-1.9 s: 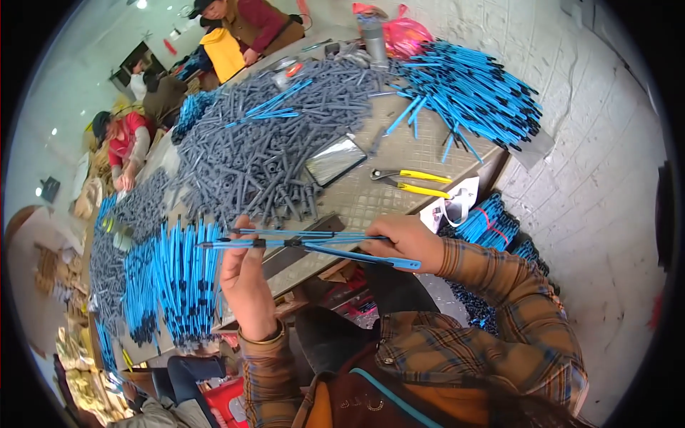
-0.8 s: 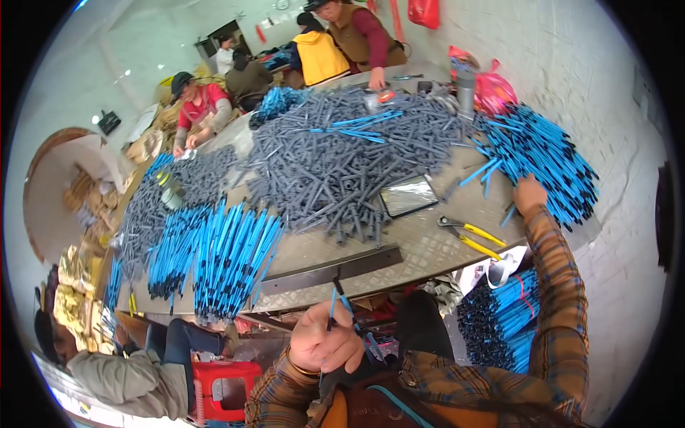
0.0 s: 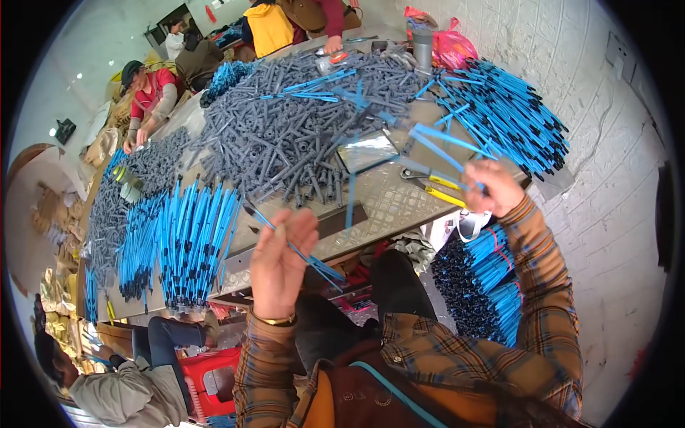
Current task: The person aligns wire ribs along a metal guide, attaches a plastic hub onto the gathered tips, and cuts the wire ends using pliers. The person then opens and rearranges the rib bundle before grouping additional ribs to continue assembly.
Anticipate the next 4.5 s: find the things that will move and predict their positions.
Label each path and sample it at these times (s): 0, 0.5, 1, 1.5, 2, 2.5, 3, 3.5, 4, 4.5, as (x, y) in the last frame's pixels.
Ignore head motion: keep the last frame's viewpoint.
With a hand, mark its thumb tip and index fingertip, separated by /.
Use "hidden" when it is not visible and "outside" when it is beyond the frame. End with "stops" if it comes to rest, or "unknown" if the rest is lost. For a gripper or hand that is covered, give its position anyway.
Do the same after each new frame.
bundle of blue umbrella ribs: (294, 248) (301, 234) (307, 264) (306, 225) (304, 266) (291, 262) (290, 232) (281, 256) (265, 260) (290, 260)
blue folding umbrella rib: (433, 150) (362, 232) hidden hidden hidden hidden hidden hidden hidden hidden
blue folding umbrella rib: hidden hidden (470, 126) (355, 190) hidden hidden hidden hidden hidden hidden
blue folding umbrella rib: hidden hidden hidden hidden hidden (433, 81) (331, 202) (315, 216) (323, 254) (346, 248)
left hand: (281, 229)/(287, 213) (283, 216)/(279, 207) (283, 273)/(302, 264) (296, 209)/(297, 193) (257, 266)/(275, 264) (268, 276)/(279, 263) (287, 212)/(286, 195) (283, 224)/(278, 219) (266, 236)/(254, 235) (268, 246)/(259, 243)
right hand: (464, 169)/(471, 187) (407, 261)/(396, 235) (475, 138)/(480, 135) (420, 217)/(426, 206) (406, 105)/(409, 103) (433, 90)/(437, 84) (408, 251)/(393, 228) (394, 254)/(396, 246) (388, 284)/(396, 276) (395, 276)/(401, 268)

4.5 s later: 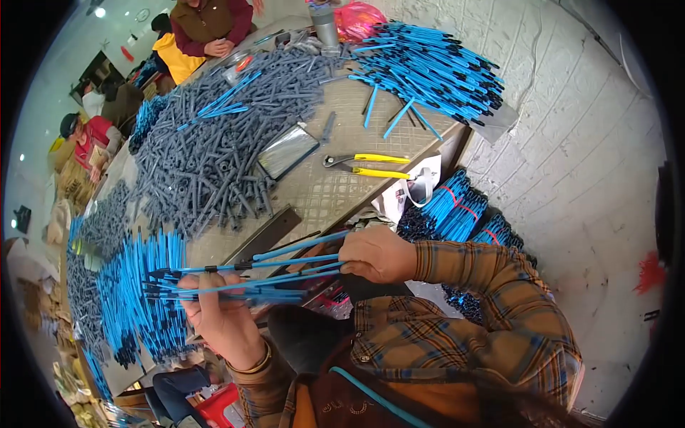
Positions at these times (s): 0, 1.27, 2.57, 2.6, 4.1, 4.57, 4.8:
bundle of blue umbrella ribs: (230, 289) (259, 281) (239, 282) (240, 280) (247, 298) (220, 286) (216, 293)
blue folding umbrella rib: hidden (404, 71) (273, 257) (275, 256) hidden hidden hidden
blue folding umbrella rib: hidden hidden hidden hidden (327, 81) (255, 259) (254, 270)
left hand: (205, 281)/(197, 281) (269, 279)/(275, 267) (214, 276)/(210, 274) (213, 277)/(209, 273) (243, 291)/(243, 275) (212, 265)/(205, 264) (205, 273)/(198, 276)
right hand: (343, 272)/(347, 262) (415, 75)/(423, 74) (342, 264)/(340, 253) (343, 259)/(341, 247) (368, 106)/(373, 103) (338, 281)/(344, 271) unknown

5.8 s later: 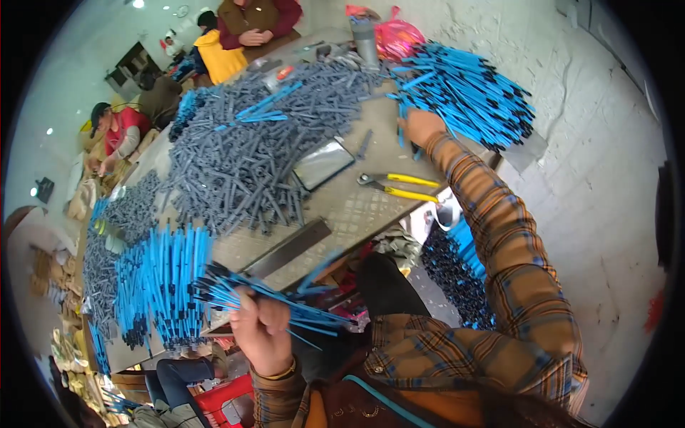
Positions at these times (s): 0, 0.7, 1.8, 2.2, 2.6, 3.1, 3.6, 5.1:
bundle of blue umbrella ribs: (268, 303) (256, 277) (272, 290) (261, 297) (269, 319) (290, 337) (306, 343) (285, 364)
blue folding umbrella rib: (405, 112) (296, 203) (298, 276) (298, 301) hidden hidden hidden hidden
left hand: (242, 304)/(250, 294) (250, 266)/(244, 257) (251, 302)/(248, 288) (264, 309)/(269, 299) (290, 329)/(296, 318) (303, 350)/(312, 337) (314, 355)/(323, 347) (266, 353)/(297, 354)
right hand: (403, 124)/(410, 124) (363, 228)/(368, 222) (344, 303)/(338, 288) (343, 324)/(342, 314) (350, 321)/(346, 311) (356, 321)/(355, 311) (366, 313)/(363, 304) (330, 379)/(272, 337)

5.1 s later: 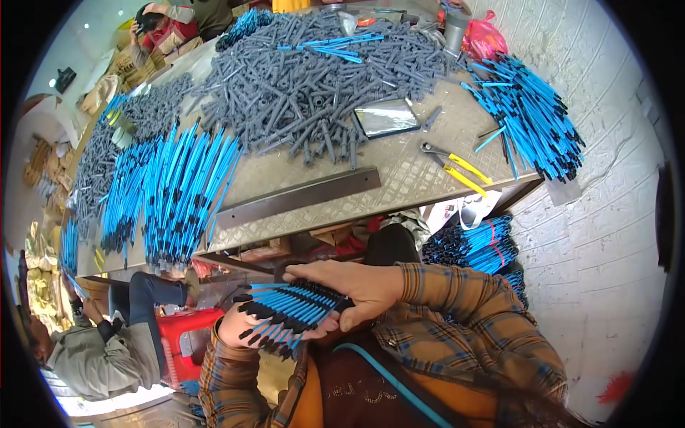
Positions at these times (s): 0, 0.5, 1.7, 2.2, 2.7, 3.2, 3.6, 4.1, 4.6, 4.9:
bundle of blue umbrella ribs: (294, 308) (298, 322) (319, 297) (320, 292) (331, 293) (328, 294) (321, 294) (301, 237) (297, 218) (295, 217)
left hand: (270, 290)/(306, 301) (305, 287)/(336, 312) (311, 332)/(329, 324) (315, 328)/(335, 316) (333, 326)/(348, 321) (333, 324)/(347, 317) (323, 325)/(337, 315) (316, 252)/(326, 239) (314, 238)/(320, 224) (312, 237)/(318, 221)
right hand: (348, 337)/(292, 272) (357, 311)/(322, 269) (340, 297)/(301, 268) (343, 292)/(306, 266) (343, 291)/(314, 282) (332, 295)/(310, 283) (330, 261)/(306, 250) (342, 118)/(330, 111) (389, 123)/(392, 119) (390, 117)/(393, 115)

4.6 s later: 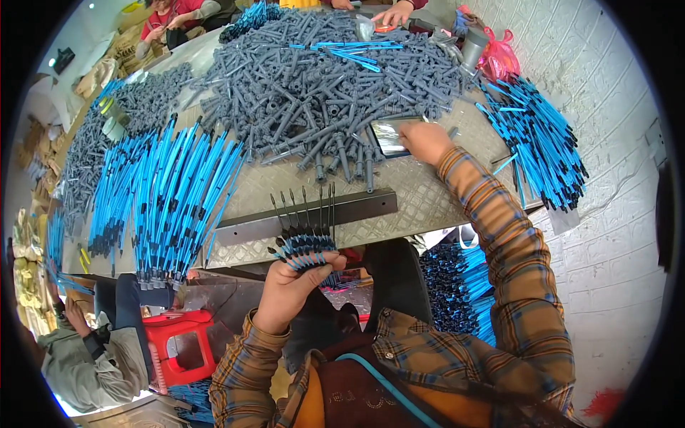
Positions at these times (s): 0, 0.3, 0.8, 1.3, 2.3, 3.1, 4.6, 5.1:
thin metal wire: hidden (397, 130) (393, 131) (333, 224) (327, 237) (319, 246) hidden hidden
left hand: (327, 271)/(333, 256) (325, 270)/(332, 253) (323, 265)/(329, 248) (324, 258)/(330, 240) (330, 261)/(335, 245) (332, 264)/(339, 251) (328, 265)/(334, 258) (326, 265)/(333, 262)
right hand: (402, 142)/(405, 138) (405, 137)/(407, 134) (402, 130)/(403, 129) (357, 217)/(346, 207) (345, 234)/(337, 226) (340, 249)/(335, 239) (302, 264)/(305, 255) (299, 265)/(305, 256)

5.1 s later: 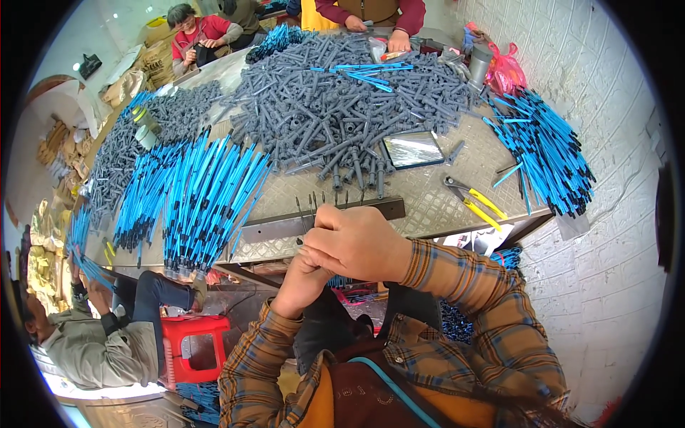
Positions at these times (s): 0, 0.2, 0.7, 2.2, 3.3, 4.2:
thin metal wire: hidden hidden hidden hidden (403, 144) (420, 198)
right hand: (313, 253)/(319, 245) (315, 253)/(322, 247) (320, 259)/(321, 247) (407, 149)/(410, 149) (415, 154)/(412, 149) (428, 204)/(425, 199)

